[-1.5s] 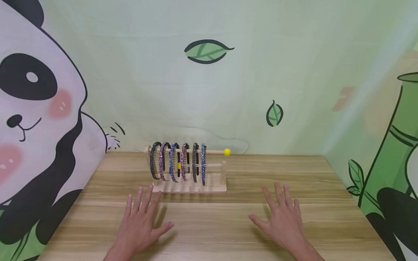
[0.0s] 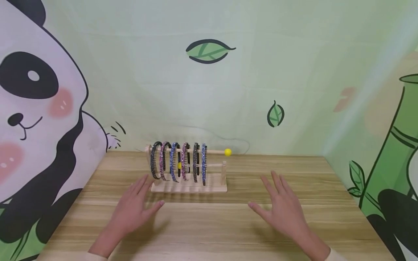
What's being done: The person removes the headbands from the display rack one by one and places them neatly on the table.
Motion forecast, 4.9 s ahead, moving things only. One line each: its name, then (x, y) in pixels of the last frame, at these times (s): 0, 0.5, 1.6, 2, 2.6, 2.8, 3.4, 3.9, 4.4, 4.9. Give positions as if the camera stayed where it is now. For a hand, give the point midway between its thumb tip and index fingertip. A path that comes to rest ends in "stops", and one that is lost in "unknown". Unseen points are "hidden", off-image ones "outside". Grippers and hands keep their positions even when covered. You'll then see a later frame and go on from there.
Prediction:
right hand: (249, 184) (245, 177) (227, 166) (219, 162) (208, 159) (206, 159) (202, 161) (202, 163) (203, 163) (205, 160)

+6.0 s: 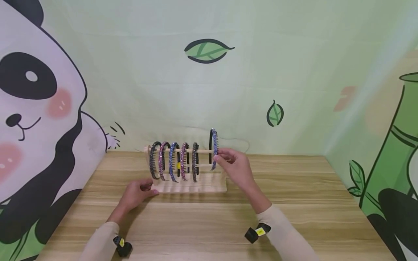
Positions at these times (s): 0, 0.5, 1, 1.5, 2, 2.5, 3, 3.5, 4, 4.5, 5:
blue rhinestone headband: (214, 149) (218, 146) (224, 144) (234, 144) (249, 143) (265, 147) (281, 149) (291, 151) (306, 152) (314, 157) (317, 161)
right hand: (212, 152) (216, 149) (223, 147) (230, 147) (244, 147) (257, 148) (268, 149) (276, 151) (286, 151) (290, 152) (293, 155)

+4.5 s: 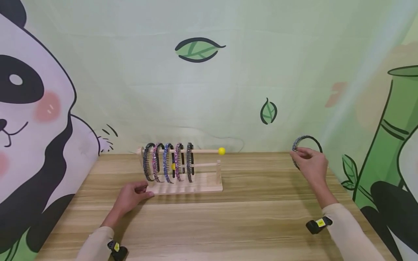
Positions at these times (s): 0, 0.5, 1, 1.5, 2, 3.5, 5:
blue rhinestone headband: (308, 153) (311, 157) (312, 163) (315, 169) (316, 171) (313, 173) (312, 174)
right hand: (284, 149) (287, 152) (288, 157) (291, 162) (291, 164) (288, 167) (284, 150)

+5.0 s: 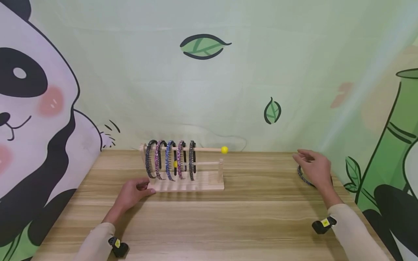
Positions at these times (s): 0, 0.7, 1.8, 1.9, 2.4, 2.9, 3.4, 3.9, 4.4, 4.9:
dark gray rhinestone headband: (192, 160) (192, 160) (192, 160) (192, 160) (192, 160) (192, 160) (192, 160) (192, 160) (194, 158) (196, 152)
right hand: (287, 151) (265, 146) (222, 156) (218, 157) (203, 159) (192, 160) (189, 162) (190, 161) (193, 159) (195, 155)

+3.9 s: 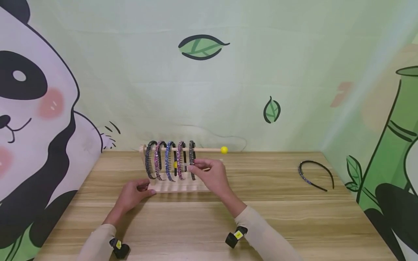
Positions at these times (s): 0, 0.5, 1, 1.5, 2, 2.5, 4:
dark gray rhinestone headband: (192, 160) (194, 159) (196, 153) (198, 149) (205, 145) (215, 143) (255, 143)
right hand: (190, 162) (193, 160) (195, 155) (197, 151) (204, 147) (213, 145) (244, 145)

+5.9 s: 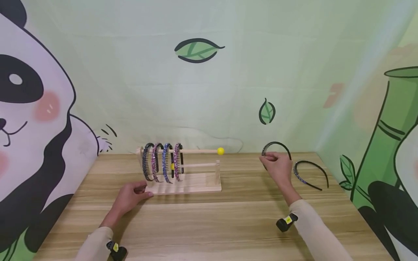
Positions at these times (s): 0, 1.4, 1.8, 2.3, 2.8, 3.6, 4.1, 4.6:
dark gray rhinestone headband: (276, 157) (278, 167) (279, 168) (279, 169) stops
right hand: (255, 153) (257, 161) (258, 162) (257, 162) (256, 163) (258, 157) (253, 151) (245, 149)

